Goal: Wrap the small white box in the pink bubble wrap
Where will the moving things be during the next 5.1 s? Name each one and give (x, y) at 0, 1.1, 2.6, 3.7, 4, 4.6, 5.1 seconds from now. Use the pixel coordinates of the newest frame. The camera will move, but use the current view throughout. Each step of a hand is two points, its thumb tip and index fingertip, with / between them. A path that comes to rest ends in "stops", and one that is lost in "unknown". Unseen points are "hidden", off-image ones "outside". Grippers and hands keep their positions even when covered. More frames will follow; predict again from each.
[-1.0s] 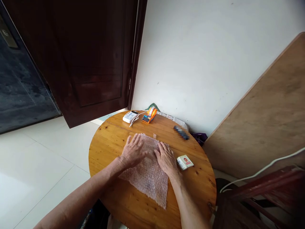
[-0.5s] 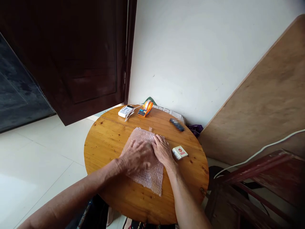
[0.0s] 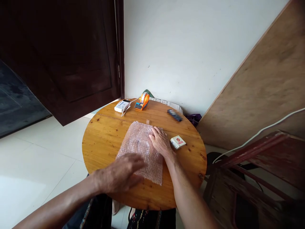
pink bubble wrap sheet: (143, 151) (143, 151) (143, 151) (143, 140) (145, 139) (146, 141) (145, 143)
small white box with red logo: (178, 142) (178, 142) (142, 145) (142, 143) (142, 144) stops
left hand: (143, 175)/(149, 164) (147, 168)/(147, 148) (130, 148)/(132, 144) (135, 163)/(138, 146) (140, 146)/(138, 142) (143, 144)/(141, 146) (142, 145)/(141, 144)
right hand: (151, 134)/(151, 128) (151, 133)/(152, 125) (145, 150)/(143, 138) (155, 150)/(159, 159) (157, 145)/(162, 153) (157, 147)/(166, 155) (153, 149)/(151, 141)

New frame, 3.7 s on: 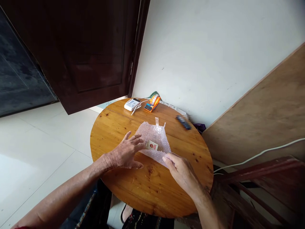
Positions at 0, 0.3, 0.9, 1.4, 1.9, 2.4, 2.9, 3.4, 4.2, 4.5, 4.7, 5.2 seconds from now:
pink bubble wrap sheet: (153, 144) (155, 143) (155, 145) (154, 146) (154, 142) (156, 144) (155, 144) (154, 140) (153, 140) (154, 138) (159, 141) (161, 144)
left hand: (143, 166)/(147, 149) (148, 149)/(147, 144) (153, 148)/(150, 149) (151, 148)/(150, 148) (151, 148)/(151, 147) (152, 147)/(150, 148) (152, 148)/(149, 145) (150, 147)/(149, 145) (139, 144)/(134, 143) (145, 142)/(142, 143) (150, 144)/(147, 145) (151, 150)/(150, 148)
right hand: (165, 157)/(168, 166) (168, 151)/(171, 161) (167, 153)/(175, 163) (165, 156)/(164, 147) (158, 147)/(157, 139) (157, 149)/(158, 150) (159, 147)/(159, 144) (155, 151)/(150, 150) (149, 152)/(148, 150) (148, 151)/(147, 148) (150, 152)/(149, 143) (157, 156)/(155, 141)

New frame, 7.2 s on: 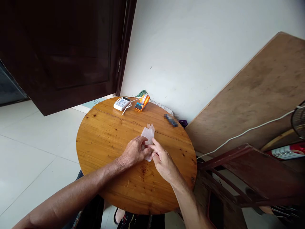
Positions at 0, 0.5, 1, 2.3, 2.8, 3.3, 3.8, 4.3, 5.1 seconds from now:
pink bubble wrap sheet: (148, 141) (148, 140) (148, 141) (148, 142) (148, 142) (149, 141) (148, 141) (149, 139) (145, 154)
left hand: (148, 148)/(147, 141) (144, 151)/(150, 142) (144, 151)/(150, 139) (146, 151)/(152, 148) (146, 151)/(151, 149) (146, 151)/(151, 149) (146, 151)/(151, 148) (144, 151)/(149, 148) (141, 153)/(146, 145)
right hand: (151, 154)/(149, 137) (154, 141)/(151, 135) (151, 140)/(147, 140) (155, 128)/(148, 128) (155, 130)/(149, 131) (157, 126)/(156, 127) (149, 130)/(151, 132) (153, 130)/(155, 132) (149, 160)/(146, 162)

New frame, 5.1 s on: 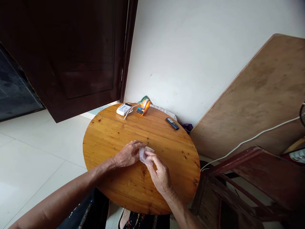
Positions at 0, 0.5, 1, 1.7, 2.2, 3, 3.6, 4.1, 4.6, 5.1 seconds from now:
pink bubble wrap sheet: (145, 155) (145, 153) (142, 148) (140, 142) (141, 146) (143, 150) stops
left hand: (141, 155)/(146, 147) (146, 150)/(145, 150) (142, 139)/(141, 144) (142, 146)/(142, 140) (143, 145)/(144, 142) (145, 148)/(145, 135) (146, 145)/(145, 136) (143, 144)/(145, 140) stops
right hand: (149, 161)/(146, 163) (149, 148)/(150, 150) (143, 146)/(147, 134) (142, 147)/(144, 140) (143, 147)/(148, 134) (145, 139)/(146, 138) (147, 139)/(147, 142) (147, 139)/(146, 142) (147, 140)/(145, 142) (148, 142)/(145, 142)

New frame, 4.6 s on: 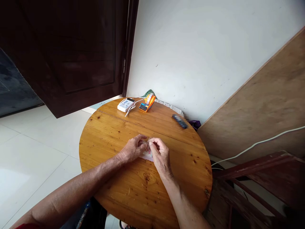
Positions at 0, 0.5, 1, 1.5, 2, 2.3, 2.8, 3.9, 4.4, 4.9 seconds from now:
left hand: (146, 145)/(147, 139) (146, 147)/(147, 140) (143, 147)/(147, 141) (144, 147)/(147, 144) (145, 146)/(147, 144) (146, 147)/(148, 145) stops
right hand: (151, 142)/(149, 143) (152, 144)/(148, 143) (151, 146)/(148, 147) (152, 150)/(147, 147) (151, 152)/(146, 151) (150, 152)/(146, 153) (149, 154)/(145, 153) (150, 152)/(145, 150) (152, 152)/(148, 152) (151, 151)/(147, 147)

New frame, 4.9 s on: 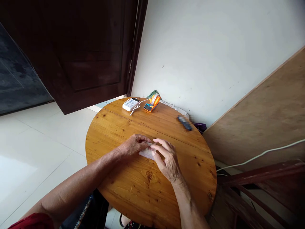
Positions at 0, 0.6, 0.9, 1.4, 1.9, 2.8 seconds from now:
left hand: (151, 146)/(153, 146) (147, 144)/(150, 138) (144, 143)/(147, 136) (149, 145)/(150, 140) (143, 137)/(144, 134) (147, 142)/(148, 135)
right hand: (154, 150)/(150, 146) (159, 150)/(159, 137) (154, 154)/(155, 138) (151, 155)/(149, 145) (150, 157)/(155, 135) (158, 151)/(158, 138)

